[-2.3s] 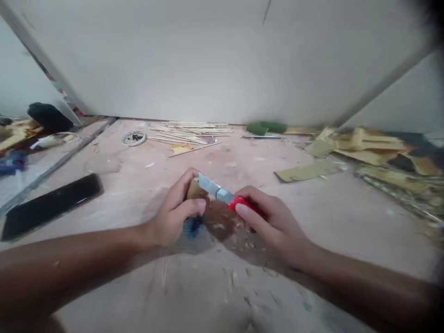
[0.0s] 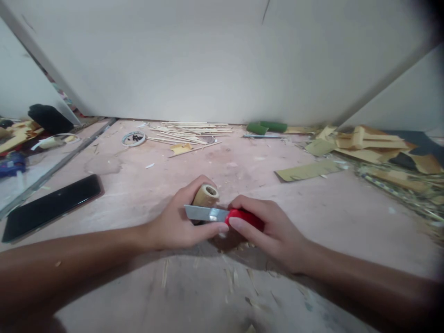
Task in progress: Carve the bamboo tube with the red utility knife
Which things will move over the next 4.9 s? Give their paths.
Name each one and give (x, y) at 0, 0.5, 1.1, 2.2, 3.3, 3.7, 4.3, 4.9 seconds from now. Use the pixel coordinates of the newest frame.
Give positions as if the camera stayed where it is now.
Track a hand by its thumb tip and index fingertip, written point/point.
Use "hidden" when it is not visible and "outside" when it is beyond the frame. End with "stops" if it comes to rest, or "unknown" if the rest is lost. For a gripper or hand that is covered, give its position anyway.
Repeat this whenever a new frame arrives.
red utility knife: (228, 216) (227, 219) (229, 217) (229, 210) (242, 185) (234, 204) (229, 212) (230, 211)
left hand: (228, 230)/(214, 204) (231, 235)/(215, 207) (230, 234)/(208, 213) (227, 225)/(216, 195) (224, 199)/(199, 206) (226, 216)/(211, 197) (231, 221)/(213, 203) (228, 217)/(202, 208)
right hand: (229, 217)/(235, 227) (227, 221)/(235, 229) (229, 218)/(236, 228) (230, 214)/(235, 221) (243, 189)/(245, 204) (233, 207)/(235, 211) (228, 216)/(235, 223) (229, 215)/(232, 218)

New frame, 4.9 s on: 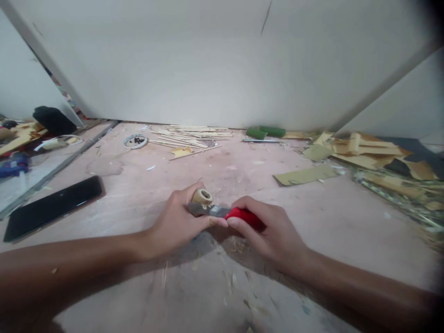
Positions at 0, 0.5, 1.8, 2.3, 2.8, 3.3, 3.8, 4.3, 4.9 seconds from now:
short tan bamboo tube: (201, 200) (201, 201) (206, 202) (207, 204) (207, 205) (210, 207) (208, 204) (203, 205) (201, 201)
red utility knife: (230, 214) (239, 192) (226, 219) (226, 220) (226, 220) (226, 221) (228, 220) (229, 219) (227, 214)
left hand: (227, 220)/(202, 210) (229, 212)/(210, 207) (229, 229)/(219, 202) (230, 231)/(220, 204) (231, 232)/(220, 207) (231, 231)/(221, 210) (232, 233)/(220, 206) (230, 234)/(205, 216) (229, 224)/(203, 213)
right hand: (228, 217)/(231, 221) (239, 197)/(240, 208) (226, 222)/(232, 225) (226, 222)/(232, 228) (224, 223)/(234, 230) (225, 224)/(233, 229) (227, 222)/(232, 227) (229, 220)/(234, 228) (229, 215)/(232, 221)

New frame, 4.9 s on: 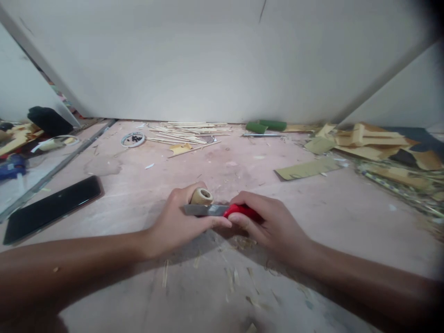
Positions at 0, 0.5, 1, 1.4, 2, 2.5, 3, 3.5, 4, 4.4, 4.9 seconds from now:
red utility knife: (228, 211) (227, 209) (230, 209) (232, 208) (232, 201) (232, 201) (233, 201) (226, 213) (227, 214) (240, 185) (225, 212)
left hand: (229, 221)/(203, 210) (228, 219)/(201, 210) (231, 218)/(211, 208) (230, 216)/(209, 213) (224, 209)/(215, 207) (224, 209)/(216, 209) (221, 207)/(211, 205) (229, 224)/(213, 194) (228, 225)/(206, 209) (226, 201)/(198, 206) (230, 228)/(215, 195)
right hand: (229, 211)/(232, 217) (229, 209)/(230, 215) (230, 209)/(231, 218) (232, 207)/(236, 219) (232, 203)/(233, 213) (233, 203)/(233, 213) (233, 203)/(234, 213) (226, 215)/(233, 224) (229, 214)/(235, 224) (245, 189)/(243, 202) (226, 214)/(233, 223)

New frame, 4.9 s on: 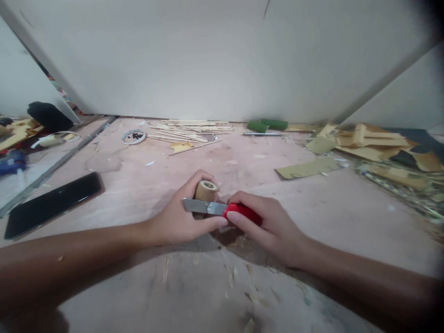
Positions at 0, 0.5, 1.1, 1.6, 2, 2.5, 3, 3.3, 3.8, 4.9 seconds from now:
short tan bamboo tube: (205, 194) (205, 197) (206, 197) (209, 201) (210, 202) (211, 203) (211, 203) (212, 204) (212, 204) (207, 200)
left hand: (231, 225)/(216, 193) (233, 227)/(212, 204) (229, 227)/(216, 205) (234, 228)/(219, 209) (235, 230)/(220, 211) (234, 230)/(220, 210) (234, 229)/(220, 210) (234, 230)/(221, 211) (233, 230)/(220, 211) (234, 232)/(211, 212)
right hand: (227, 212)/(233, 220) (229, 211)/(235, 222) (228, 212)/(235, 223) (226, 216)/(234, 225) (225, 218)/(236, 226) (226, 219)/(236, 227) (224, 219)/(236, 227) (225, 219)/(237, 227) (225, 220)/(237, 227) (228, 215)/(237, 227)

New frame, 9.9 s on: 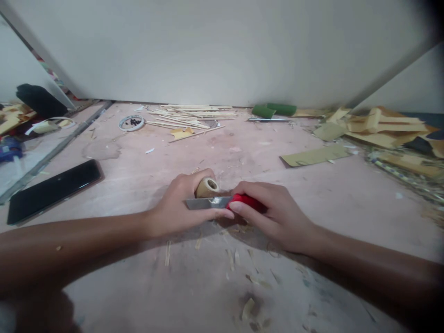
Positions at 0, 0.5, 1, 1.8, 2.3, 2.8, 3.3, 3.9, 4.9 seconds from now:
red utility knife: (230, 202) (230, 200) (231, 202) (231, 203) (230, 203) (230, 203) (230, 203) (230, 201) (243, 186)
left hand: (232, 218)/(208, 200) (231, 215)/(211, 199) (233, 218)/(213, 201) (235, 216)/(211, 201) (235, 219)/(212, 201) (234, 220)/(212, 202) (235, 219)/(212, 201) (234, 217)/(205, 199) (224, 202)/(222, 183)
right hand: (230, 201)/(239, 212) (230, 201)/(238, 211) (229, 202)/(240, 213) (229, 203)/(238, 212) (229, 204)/(236, 212) (228, 204)/(235, 212) (228, 204)/(237, 212) (230, 201)/(239, 211) (242, 186)/(240, 196)

